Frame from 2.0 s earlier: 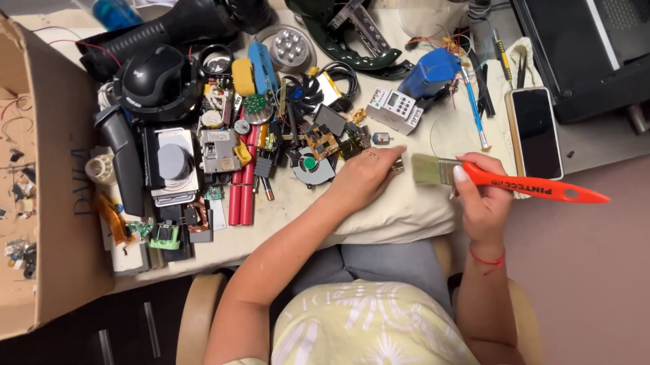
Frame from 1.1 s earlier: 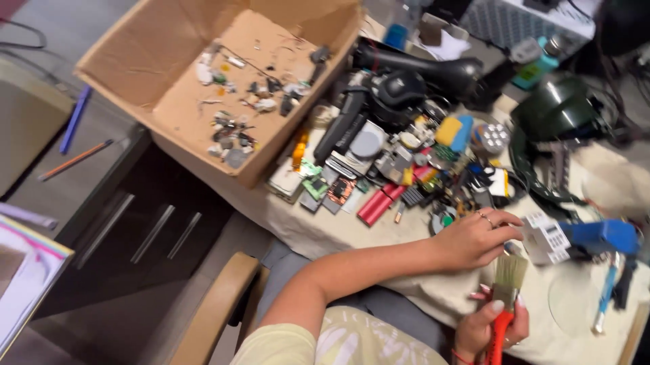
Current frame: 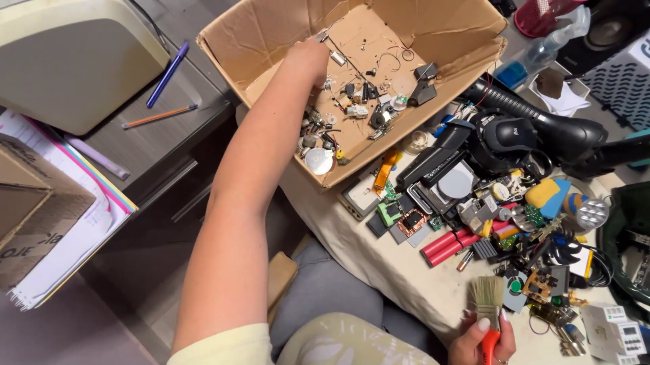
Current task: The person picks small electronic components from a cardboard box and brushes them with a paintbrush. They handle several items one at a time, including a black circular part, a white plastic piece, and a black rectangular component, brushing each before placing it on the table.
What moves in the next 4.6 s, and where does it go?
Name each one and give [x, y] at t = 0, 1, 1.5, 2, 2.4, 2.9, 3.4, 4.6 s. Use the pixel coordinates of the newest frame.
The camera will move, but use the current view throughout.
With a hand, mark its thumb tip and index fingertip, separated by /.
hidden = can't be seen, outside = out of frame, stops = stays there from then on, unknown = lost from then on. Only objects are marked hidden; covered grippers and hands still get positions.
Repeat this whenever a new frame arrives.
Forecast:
orange-handled paintbrush: [490, 330] outside outside outside outside outside outside [467, 319]
small green and silver component: hidden [404, 66] [541, 310] [531, 311] [531, 330] [464, 303] hidden hidden
left hand: [311, 81]/[314, 78] [397, 78]/[400, 57] [539, 318]/[547, 292] [534, 311]/[533, 295] [525, 345]/[550, 332] [458, 311]/[470, 296] [476, 282]/[488, 277] [330, 228]/[320, 190]
right hand: [485, 321]/[505, 318] [512, 354]/[524, 345] outside outside outside/[583, 358] [544, 360]/[550, 347] [509, 350]/[527, 343] [460, 309]/[484, 301]

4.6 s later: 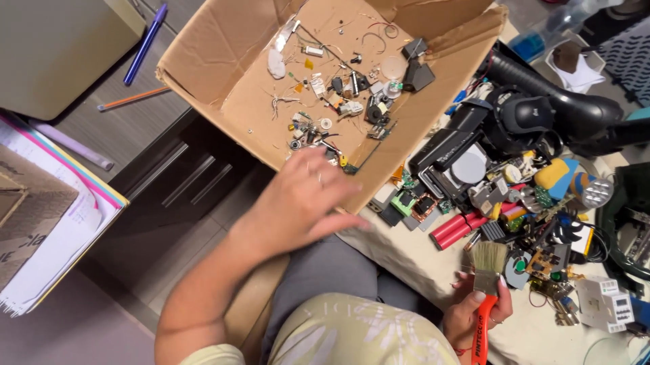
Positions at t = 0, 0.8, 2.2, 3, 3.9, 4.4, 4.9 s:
orange-handled paintbrush: [485, 302] [484, 299] [480, 300] [483, 311] outside outside outside
black circular plastic part: hidden hidden hidden [445, 93] [490, 276] [522, 300] [534, 299]
left hand: [368, 231]/[355, 190] [381, 99]/[390, 93] [392, 95]/[374, 89] [429, 100]/[432, 88] [477, 268]/[483, 267] [520, 310]/[509, 298] [527, 310]/[523, 289]
right hand: [480, 293]/[502, 284] [478, 292]/[498, 283] [473, 291]/[495, 282] [475, 298]/[494, 287] outside outside [540, 355]/[561, 345]

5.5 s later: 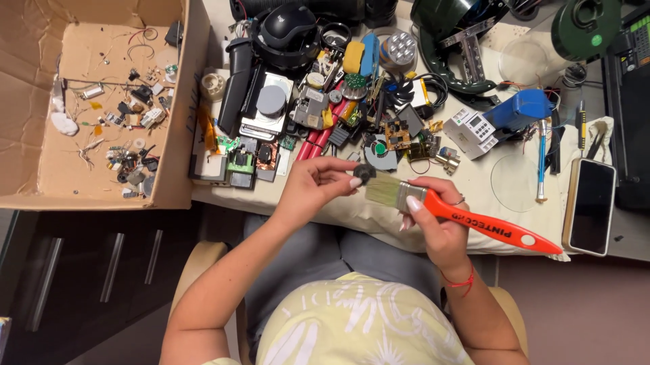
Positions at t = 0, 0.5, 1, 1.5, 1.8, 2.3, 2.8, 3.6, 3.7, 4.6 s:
orange-handled paintbrush: [452, 213] [442, 218] [432, 220] [437, 212] [445, 197] [437, 205] [433, 201] [436, 186] [447, 183] [434, 215]
black circular plastic part: [364, 173] [367, 177] [352, 167] [352, 168] [354, 179] [354, 182] [351, 177] [355, 181] [358, 177] [351, 169]
left hand: [358, 183]/[358, 165] [358, 184]/[361, 165] [342, 160]/[356, 150] [359, 181]/[360, 153] [358, 190]/[359, 159] [357, 194]/[354, 176] [352, 186]/[354, 165] [356, 185]/[352, 148] [357, 190]/[350, 150] [346, 170]/[365, 165]
right hand: [412, 200]/[412, 182] [410, 197]/[418, 176] [394, 206]/[396, 185] [399, 198]/[401, 177] [402, 187]/[402, 166] [396, 196]/[399, 174] [401, 198]/[390, 187] [414, 156]/[423, 155] [418, 159]/[423, 160] [404, 192]/[410, 179]

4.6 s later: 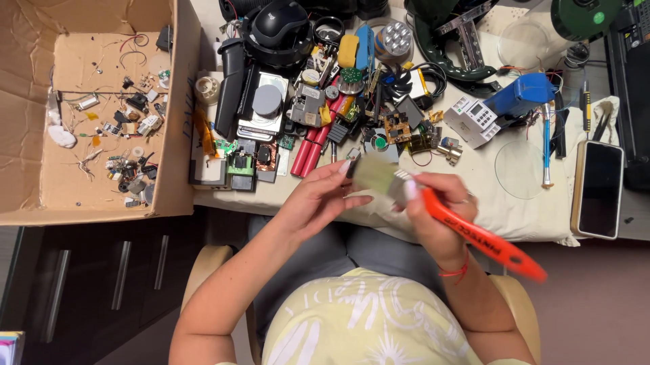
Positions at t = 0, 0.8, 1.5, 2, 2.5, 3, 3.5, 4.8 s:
orange-handled paintbrush: [439, 211] [435, 222] [453, 217] [475, 213] [414, 240] [433, 229] [460, 219] [514, 237]
black circular plastic part: [352, 168] [355, 169] [359, 173] [359, 176] [356, 178] [356, 181] [364, 193] [408, 176]
left hand: [347, 170]/[366, 164] [347, 168]/[364, 165] [364, 187]/[356, 155] [360, 186]/[358, 161] [358, 188]/[354, 168] [360, 200]/[355, 169] [362, 213]/[365, 180] [352, 178]/[335, 157]
right hand: [407, 189]/[413, 175] [408, 194]/[413, 188] [435, 187]/[433, 180] [450, 193]/[442, 187] [386, 204]/[386, 199] [398, 208]/[397, 197] [431, 190]/[424, 183] [511, 217]/[496, 217]

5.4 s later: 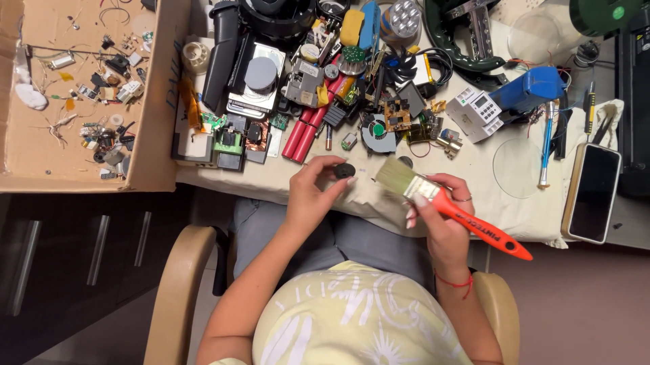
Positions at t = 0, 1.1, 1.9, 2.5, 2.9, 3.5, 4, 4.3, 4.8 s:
orange-handled paintbrush: [449, 208] [423, 204] [422, 213] [429, 214] [424, 224] [429, 221] [448, 206] [453, 210] [404, 221]
black circular plastic part: [344, 170] [341, 180] [342, 185] [341, 181] [345, 182] [350, 183] [351, 187] stops
left hand: [352, 181]/[345, 162] [347, 197]/[346, 163] [344, 198]/[352, 170] [346, 197]/[344, 165] [347, 208]/[345, 178] [353, 198]/[352, 167] [353, 210]/[357, 176] [343, 195]/[363, 181] [339, 175]/[349, 190]
right hand: [416, 196]/[430, 178] [400, 196]/[392, 188] [397, 206]/[391, 199] [402, 208]/[394, 201] [387, 206]/[389, 191] [389, 200]/[387, 193] [409, 193]/[404, 188] [428, 184]/[429, 172] [378, 198]/[375, 187]

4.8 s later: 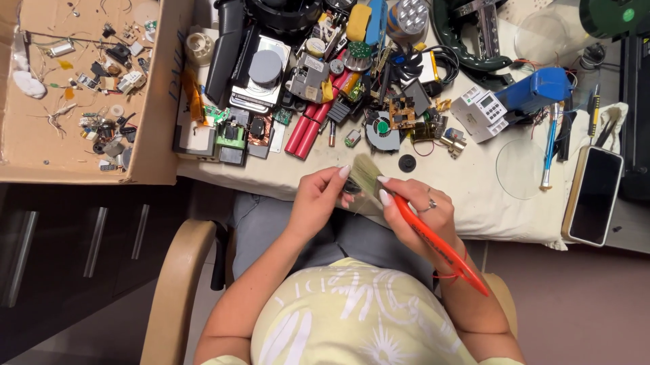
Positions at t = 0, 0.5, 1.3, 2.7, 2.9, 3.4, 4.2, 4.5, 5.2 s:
orange-handled paintbrush: [411, 218] [435, 205] [418, 199] [422, 195] [418, 202] [412, 193] [413, 185] [417, 187] [429, 193]
black circular plastic part: [351, 186] [350, 180] [340, 176] [338, 132] [339, 131] [342, 130] [346, 128] [346, 128] hidden
small black rectangular component: hidden hidden hidden hidden hidden hidden hidden [117, 54] [223, 96]
left hand: [345, 170]/[354, 186] [341, 170]/[341, 194] [334, 159]/[342, 184] [338, 142]/[335, 146] [343, 136]/[336, 150] [210, 102]/[207, 129] [124, 88]/[128, 85] [119, 93]/[122, 78] [265, 98]/[256, 70]
right hand: [385, 194]/[383, 183] [409, 177]/[407, 167] [394, 190]/[384, 188] [412, 173]/[414, 166] [409, 178]/[417, 169] [409, 175]/[415, 173] [408, 171]/[423, 165] [413, 173]/[423, 170] [420, 168]/[431, 153]

